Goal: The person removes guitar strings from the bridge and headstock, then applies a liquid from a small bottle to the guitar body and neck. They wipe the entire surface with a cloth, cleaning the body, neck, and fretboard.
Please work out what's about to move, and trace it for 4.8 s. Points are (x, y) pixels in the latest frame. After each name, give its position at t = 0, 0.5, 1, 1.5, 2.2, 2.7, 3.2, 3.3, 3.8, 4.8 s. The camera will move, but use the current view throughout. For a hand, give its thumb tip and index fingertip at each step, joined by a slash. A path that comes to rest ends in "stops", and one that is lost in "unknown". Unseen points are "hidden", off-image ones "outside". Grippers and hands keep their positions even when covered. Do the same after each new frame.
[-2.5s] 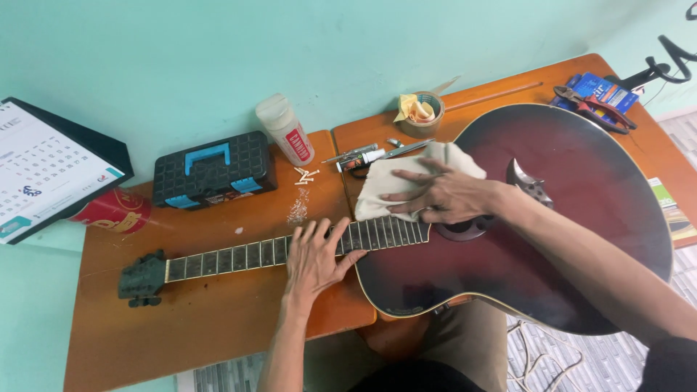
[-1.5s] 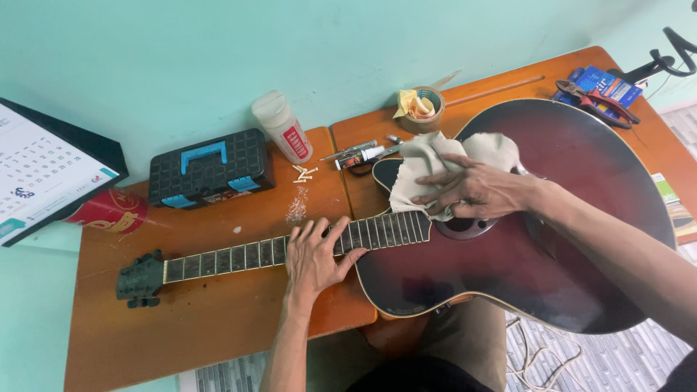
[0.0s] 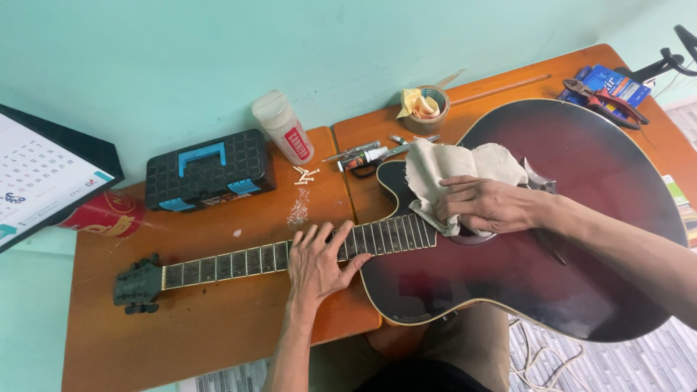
off-white cleaning cloth: (457, 180) (455, 176) (458, 217) (456, 213) (476, 236) (446, 250) (426, 256) (447, 256) (486, 267) (455, 268)
left hand: (369, 257)/(350, 225) (369, 257)/(350, 225) (368, 258)/(349, 225) (369, 259)/(349, 226) (344, 243)/(349, 224) stops
right hand: (452, 221)/(448, 228) (453, 218)/(448, 228) (471, 288)/(453, 281) (468, 262)/(445, 252) (470, 299)/(444, 274) (391, 297)/(380, 267) (367, 312)/(357, 277) (423, 284)/(414, 274) (406, 299)/(411, 255) (370, 295)/(361, 264)

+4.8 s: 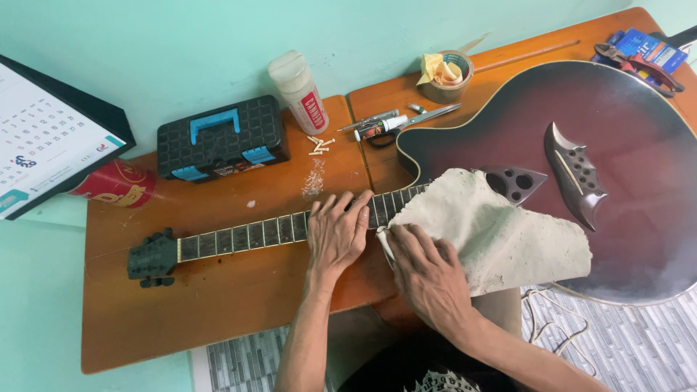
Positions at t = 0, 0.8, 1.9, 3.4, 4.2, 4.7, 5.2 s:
off-white cleaning cloth: (487, 234) (500, 233) (490, 304) (464, 288) (456, 276) (472, 276) (490, 272)
right hand: (397, 262)/(388, 230) (420, 267)/(417, 230) (469, 310)/(472, 322) (436, 238)/(414, 232) (397, 237)/(391, 236) (460, 228)/(457, 228) (471, 219)/(465, 219)

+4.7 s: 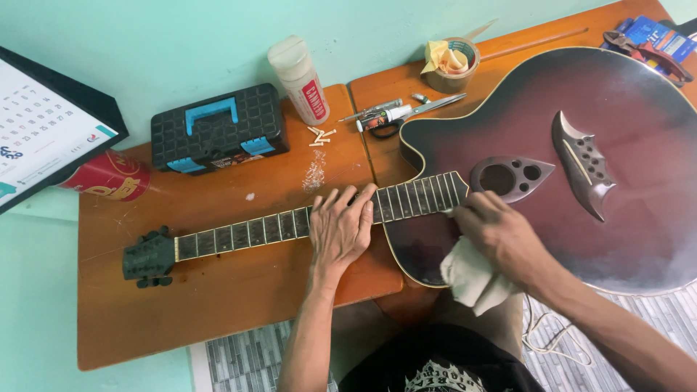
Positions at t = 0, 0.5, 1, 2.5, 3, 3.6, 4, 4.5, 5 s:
off-white cleaning cloth: (477, 270) (495, 266) (493, 265) (477, 269) (485, 270) (472, 273) (479, 268) (474, 271) (461, 278)
left hand: (370, 205)/(375, 188) (370, 204)/(376, 188) (370, 204)/(376, 187) (368, 204)/(373, 186) (366, 210)/(376, 185) (349, 209)/(358, 189) stops
right hand: (464, 222)/(461, 222) (476, 212)/(470, 212) (476, 211)/(465, 211) (465, 220)/(462, 212) (429, 225)/(423, 221) (461, 219)/(448, 217) (408, 229)/(403, 228) (399, 229)/(396, 235) (430, 224)/(423, 224)

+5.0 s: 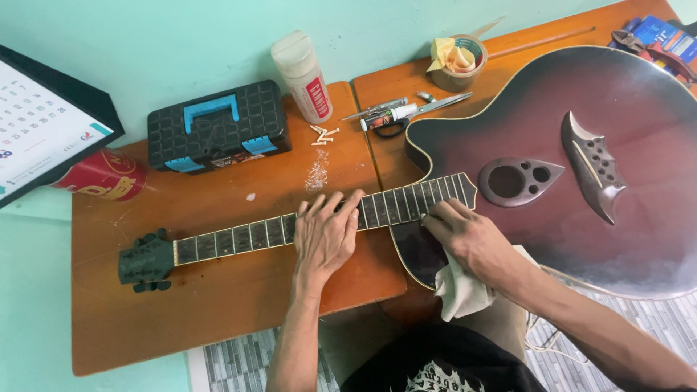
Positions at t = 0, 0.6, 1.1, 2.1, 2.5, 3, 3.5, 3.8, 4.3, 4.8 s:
off-white cleaning cloth: (468, 281) (475, 277) (478, 274) (490, 272) (560, 222) (555, 229) (547, 230) (547, 224) stops
right hand: (437, 226)/(429, 226) (409, 236)/(408, 240) (481, 222)/(471, 211) (509, 241)/(503, 235) (506, 140)/(500, 139) (461, 168)/(455, 165) (417, 181)/(412, 178) (436, 176)/(435, 176) (462, 163)/(459, 160) (428, 174)/(429, 177)

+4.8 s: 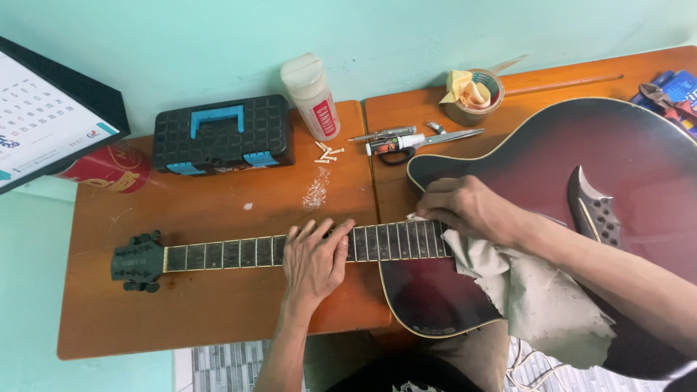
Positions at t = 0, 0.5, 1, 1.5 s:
off-white cleaning cloth: (531, 289) (520, 260) (540, 294) (538, 286)
right hand: (422, 215)/(423, 217) (438, 159)/(436, 159) (484, 221)/(482, 224) (430, 141)/(428, 128)

